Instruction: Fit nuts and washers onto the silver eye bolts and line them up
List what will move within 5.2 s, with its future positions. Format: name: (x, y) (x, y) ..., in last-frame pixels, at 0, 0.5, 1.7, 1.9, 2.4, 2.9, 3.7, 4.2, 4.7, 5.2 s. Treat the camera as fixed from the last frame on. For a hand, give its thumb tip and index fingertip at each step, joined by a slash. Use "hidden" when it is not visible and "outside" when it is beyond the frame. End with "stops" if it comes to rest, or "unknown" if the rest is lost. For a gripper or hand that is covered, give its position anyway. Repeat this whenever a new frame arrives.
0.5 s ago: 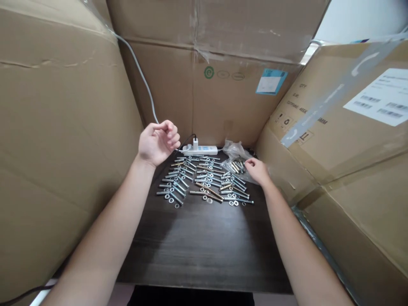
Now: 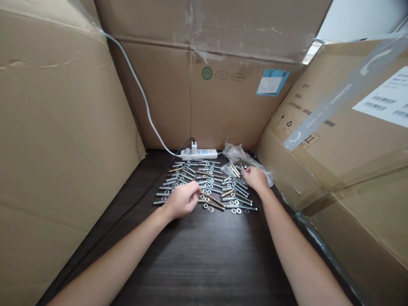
silver bolt: hidden (226, 191) (213, 202) (214, 202) (216, 203) (217, 204) stops
left hand: (195, 195)/(199, 197) (201, 191)/(204, 184) (206, 204)/(208, 201) (206, 204)/(208, 201) (205, 206)/(209, 203) (206, 205)/(209, 203) (206, 206)/(208, 209) (206, 207)/(212, 205) stops
right hand: (244, 171)/(246, 174) (224, 191)/(224, 192) (210, 206)/(210, 207) (209, 206)/(206, 200) (211, 208)/(209, 203) (212, 209)/(211, 202) (214, 211)/(212, 206) (215, 211)/(213, 206) stops

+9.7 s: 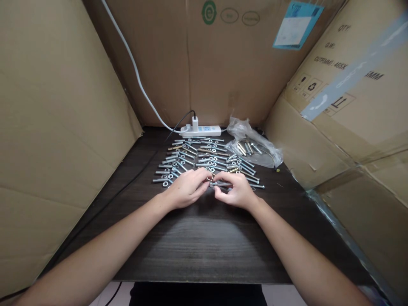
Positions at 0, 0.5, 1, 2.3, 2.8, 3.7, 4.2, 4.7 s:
silver hex nut: (211, 184) (211, 184) (212, 184) (209, 183) (206, 180) (205, 192) stops

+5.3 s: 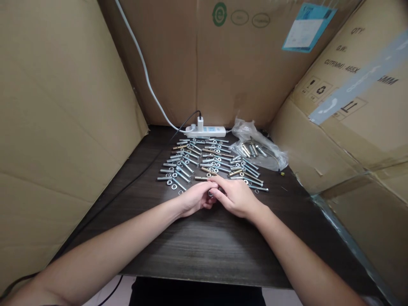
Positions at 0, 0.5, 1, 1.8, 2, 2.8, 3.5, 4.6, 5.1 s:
silver bolt: hidden hidden (214, 182) (215, 182) (216, 183) (215, 184) (221, 191) stops
left hand: (220, 187)/(216, 192) (221, 192)/(219, 196) (213, 178)/(208, 187) (205, 184)/(203, 184) (205, 186)/(203, 185) (205, 184)/(197, 191) (200, 186)/(195, 186) (199, 189)/(203, 191) (207, 204)/(211, 205)
right hand: (211, 191)/(208, 183) (219, 192)/(213, 184) (222, 184)/(217, 180) (229, 185)/(223, 182) (229, 186)/(225, 184) (229, 185)/(226, 184) (232, 192)/(232, 194) (226, 188)/(227, 187) (223, 190)/(225, 189)

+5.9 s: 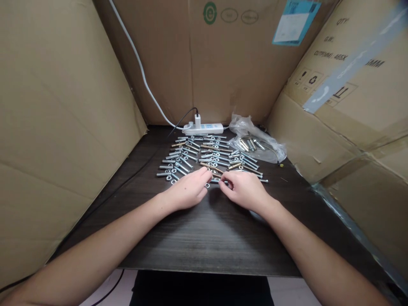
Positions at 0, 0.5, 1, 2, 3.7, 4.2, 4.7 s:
left hand: (205, 185)/(210, 187) (205, 187)/(210, 191) (213, 189)/(212, 190) (204, 188)/(207, 193) stops
right hand: (222, 183)/(224, 185) (218, 190)/(218, 191) (219, 191)/(214, 188) (213, 191)/(214, 192) unknown

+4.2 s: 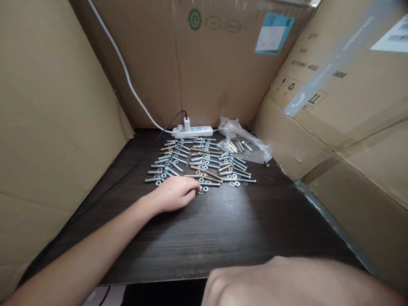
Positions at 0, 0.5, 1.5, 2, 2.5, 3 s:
silver bolt with nut: hidden hidden (250, 143) (202, 171) (205, 177) (205, 180)
left hand: (194, 191)/(198, 195) (194, 191)/(198, 195) (191, 189)/(196, 193) (194, 178)/(198, 168) (195, 183)/(202, 175) (197, 182)/(200, 180)

